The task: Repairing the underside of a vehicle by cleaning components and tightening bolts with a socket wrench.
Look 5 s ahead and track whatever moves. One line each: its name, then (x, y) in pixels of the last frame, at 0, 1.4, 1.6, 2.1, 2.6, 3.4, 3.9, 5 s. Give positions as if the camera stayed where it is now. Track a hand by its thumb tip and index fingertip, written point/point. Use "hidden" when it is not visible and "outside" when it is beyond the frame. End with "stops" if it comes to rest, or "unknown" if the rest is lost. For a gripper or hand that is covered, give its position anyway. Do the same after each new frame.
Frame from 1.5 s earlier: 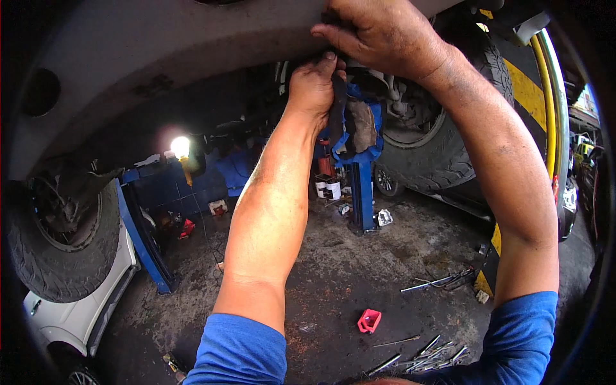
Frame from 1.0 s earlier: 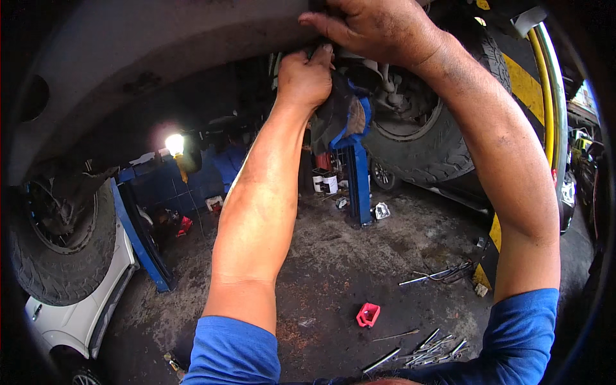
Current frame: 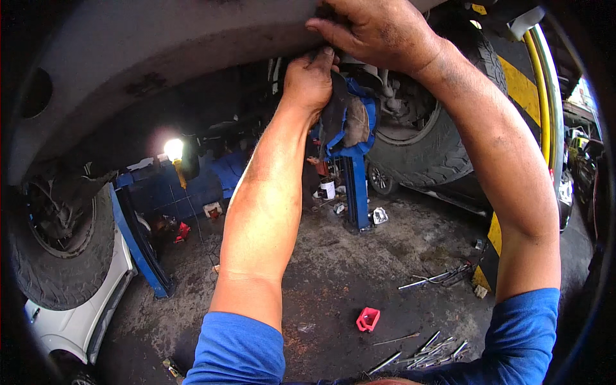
blue and grey rag: (347, 117) (356, 120) (357, 117) (342, 120) (370, 115) (361, 119) (358, 123) (355, 135)
left hand: (330, 49)/(337, 57) (326, 51)/(335, 62) (329, 55)/(325, 64) (314, 56)/(332, 56) (331, 51)/(338, 60) (329, 53)/(334, 60) (324, 52)/(337, 58) (326, 66)/(336, 66)
right hand: (321, 26)/(343, 17) (319, 28)/(344, 19) (320, 33)/(345, 23) (319, 30)/(345, 20) (322, 27)/(346, 16) (321, 30)/(346, 19) (324, 32)/(348, 22) (331, 40)/(353, 32)

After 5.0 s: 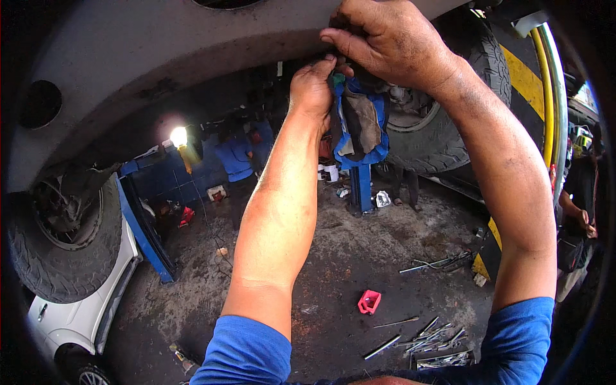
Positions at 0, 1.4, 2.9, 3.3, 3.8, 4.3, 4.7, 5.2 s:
blue and grey rag: (359, 123) (347, 342) outside outside outside outside outside outside
left hand: (331, 57)/(341, 57) (329, 313)/(337, 306) outside (264, 383)/(263, 379) (278, 378)/(284, 379) outside outside outside
right hand: (336, 38)/(358, 29) (341, 298)/(330, 298) outside/(252, 382) outside outside outside outside outside

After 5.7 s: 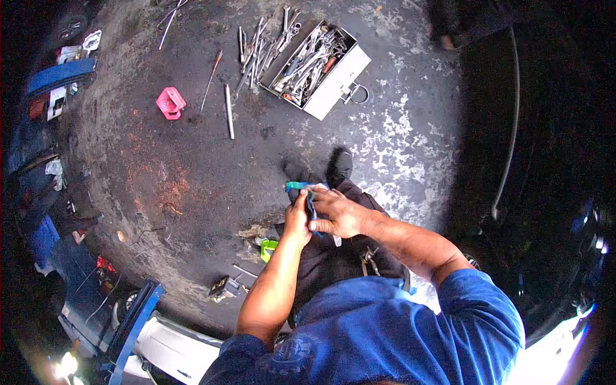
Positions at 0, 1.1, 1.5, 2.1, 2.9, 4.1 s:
blue and grey rag: (308, 200) (271, 162) (273, 162) (286, 172) (324, 239) (289, 298)
chrome deep socket: hidden hidden hidden (294, 88) hidden (261, 305)
left hand: (303, 189)/(314, 190) (281, 168)/(272, 166) (281, 167)/(274, 164) (294, 178)/(289, 175) (314, 244)/(313, 239) (289, 301)/(292, 297)
right hand: (315, 224)/(317, 205) (311, 111)/(300, 105) (304, 102)/(296, 100) (299, 84)/(301, 81) (300, 228)/(301, 225) (262, 308)/(258, 303)

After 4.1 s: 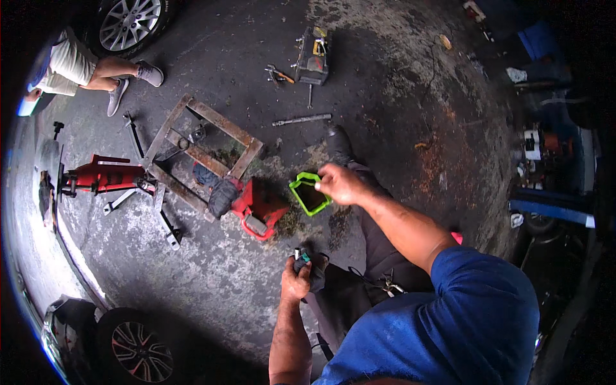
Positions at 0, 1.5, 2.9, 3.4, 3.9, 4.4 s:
blue and grey rag: (310, 267) (329, 177) (355, 334) (431, 344) (483, 326) (506, 327)
chrome deep socket: (319, 185) (331, 42) (363, 325) (473, 317) (488, 333) (499, 346)
ratchet wrench with black and green handle: hidden hidden (392, 316) (464, 337) (473, 342) (484, 362)
left hand: (308, 264)/(302, 261) (330, 175)/(320, 176) (358, 335)/(356, 312) (437, 341)/(445, 321) (480, 337)/(464, 324) (500, 314)/(501, 315)
right hand: (315, 184)/(320, 175) (334, 46)/(333, 40) (390, 319)/(383, 311) (462, 335)/(478, 309) (488, 326)/(497, 311) (492, 352)/(500, 345)

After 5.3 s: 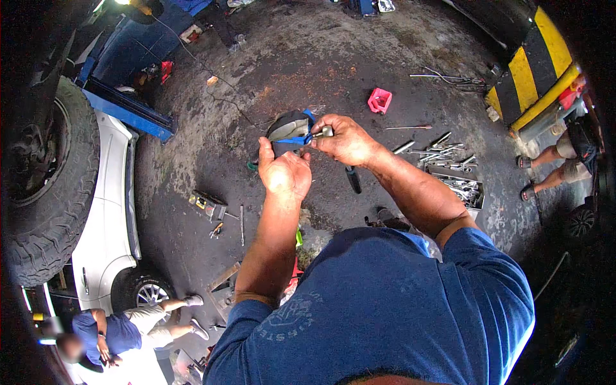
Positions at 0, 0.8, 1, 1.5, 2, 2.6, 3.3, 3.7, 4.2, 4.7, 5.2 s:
blue and grey rag: (290, 132) (295, 135) (294, 136) (294, 139) (292, 134) (290, 140) (307, 167) (313, 166) (310, 169) (277, 164) (268, 142)
chrome deep socket: (317, 135) (319, 133) (319, 136) (320, 130) (316, 132) (310, 134) hidden hidden hidden (272, 138) (264, 120)
ratchet wrench with black and green handle: (345, 163) (347, 165) (349, 164) (361, 156) (352, 158) (342, 159) hidden hidden hidden (312, 151) (290, 156)
dark bolt: hidden (295, 151) hidden hidden hidden hidden (301, 140) (288, 141) (272, 142) (257, 144) (248, 119)
left hand: (260, 140)/(284, 126) (269, 138)/(290, 134) (283, 139)/(292, 136) (275, 144)/(288, 138) (279, 138)/(300, 124) (280, 146)/(280, 130) (299, 144)/(303, 147) (301, 145)/(305, 141) (288, 150)/(296, 144) (253, 147)/(266, 138) (245, 124)/(254, 117)
right hand: (313, 144)/(313, 134) (317, 141)/(317, 135) (317, 144)/(317, 135) (323, 140)/(319, 131) (306, 150)/(308, 143) (313, 133)/(314, 136) (310, 139)/(311, 135) (304, 141)/(304, 131) (291, 149)/(294, 133) (284, 146)/(285, 133) (274, 117)/(275, 115)

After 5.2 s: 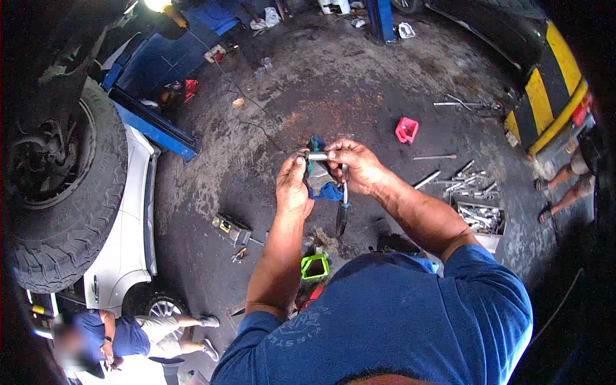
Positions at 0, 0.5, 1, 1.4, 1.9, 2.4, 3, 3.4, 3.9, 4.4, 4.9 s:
blue and grey rag: (322, 179) (306, 144) (247, 137) (207, 163) (179, 158) (137, 144) (31, 137) (39, 118) (36, 119) (43, 112) (61, 262)
chrome deep socket: (319, 156) (298, 126) (238, 123) (202, 142) (171, 137) (127, 113) hidden hidden hidden hidden hidden
ratchet wrench with black and green handle: (344, 195) (325, 127) (266, 120) (225, 142) (198, 143) (164, 112) (52, 71) hidden hidden hidden (26, 174)
dark bolt: (302, 154) hidden hidden hidden (155, 141) (108, 113) hidden hidden hidden hidden hidden
left hand: (299, 160)/(308, 152) (282, 129)/(291, 126) (220, 126)/(229, 119) (183, 146)/(191, 138) (152, 143)/(159, 132) (99, 124)/(113, 107) unknown
right hand: (330, 155)/(329, 152) (307, 128)/(309, 120) (249, 124)/(249, 118) (211, 142)/(208, 136) (184, 136)/(180, 130) (141, 120)/(136, 106) unknown

